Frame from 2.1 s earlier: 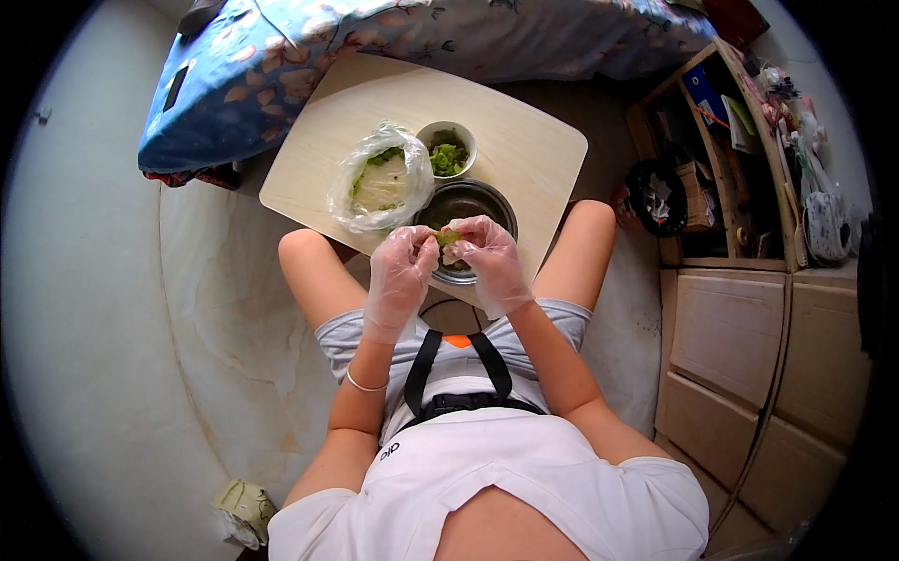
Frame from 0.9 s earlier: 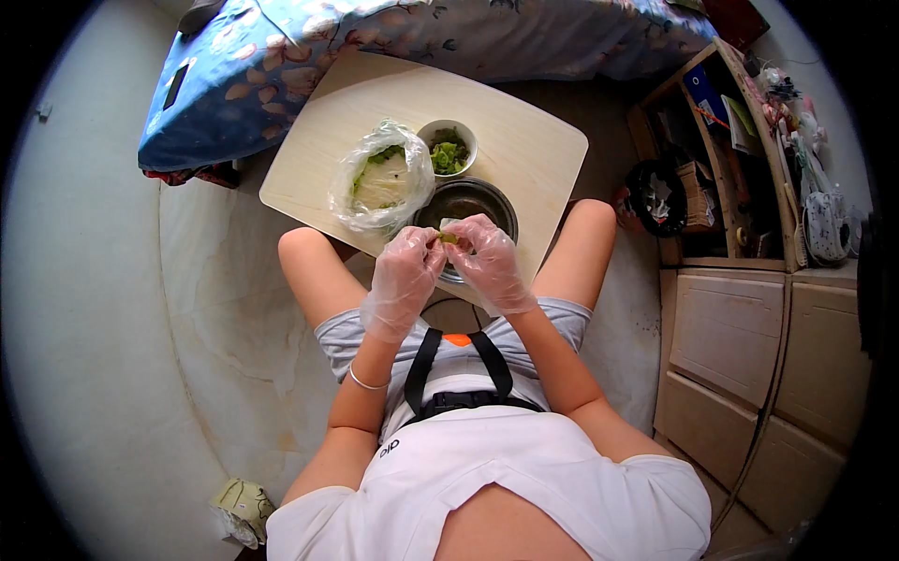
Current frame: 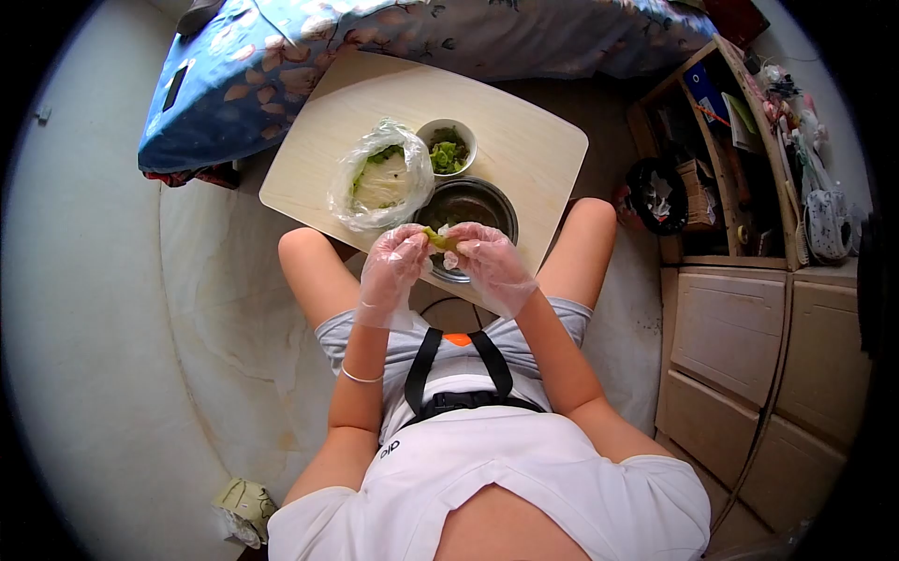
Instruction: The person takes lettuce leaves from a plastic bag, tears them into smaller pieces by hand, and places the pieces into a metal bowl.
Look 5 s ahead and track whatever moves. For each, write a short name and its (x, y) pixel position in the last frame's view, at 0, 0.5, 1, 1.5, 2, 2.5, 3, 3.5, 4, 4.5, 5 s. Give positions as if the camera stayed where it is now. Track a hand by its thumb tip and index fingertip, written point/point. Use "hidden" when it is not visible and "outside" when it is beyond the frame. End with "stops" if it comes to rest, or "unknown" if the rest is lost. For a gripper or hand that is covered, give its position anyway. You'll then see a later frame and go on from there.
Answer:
small green lettuce leaf: (440, 240) (467, 250) (472, 247) (455, 235) (449, 234) (450, 234) stops
left hand: (420, 234)/(428, 230) (430, 156)/(427, 156) (441, 137)/(441, 131) (450, 247)/(453, 229) (452, 246)/(448, 229) (451, 245)/(446, 229) (447, 243)/(447, 227) (448, 243)/(450, 230) stops
right hand: (464, 244)/(452, 234) (479, 253)/(468, 243) (483, 249)/(475, 241) (463, 235)/(459, 224) (453, 241)/(452, 234) (458, 242)/(455, 231) (456, 240)/(451, 232) (455, 241)/(451, 230) (457, 240)/(455, 231) stops

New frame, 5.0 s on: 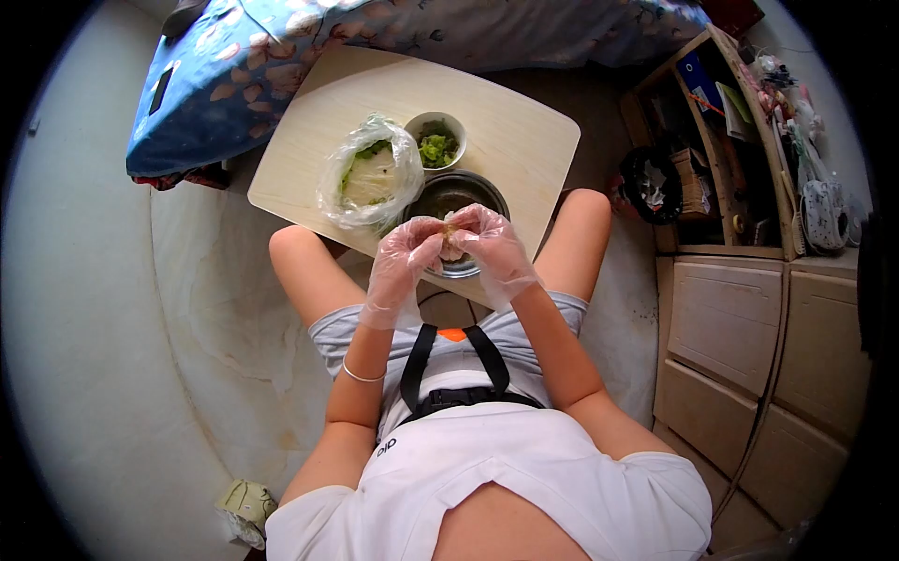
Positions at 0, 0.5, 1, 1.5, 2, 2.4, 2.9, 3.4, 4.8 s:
left hand: (439, 236)/(447, 228) (435, 233)/(448, 232) (437, 233)/(445, 228) (445, 236)/(457, 229) (443, 239)/(454, 240) (443, 237)/(440, 225) (437, 246)/(438, 238) (370, 215)/(374, 212) (368, 196)/(373, 193)
right hand: (453, 236)/(451, 223) (449, 245)/(439, 229) (457, 227)/(453, 218) (451, 233)/(442, 223) (466, 218)/(459, 209) (483, 213)/(477, 206) (438, 138)/(428, 134) (463, 184)/(461, 180) (468, 236)/(461, 233)

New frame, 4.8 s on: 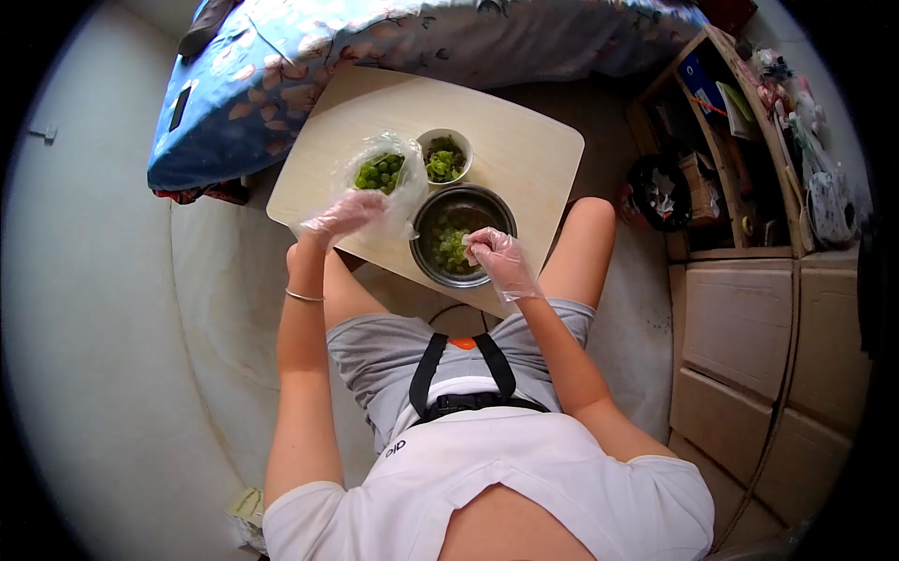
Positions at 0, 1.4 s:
left hand: (380, 209)/(385, 207) (403, 221)/(409, 206)
right hand: (475, 246)/(468, 243) (452, 240)/(443, 229)

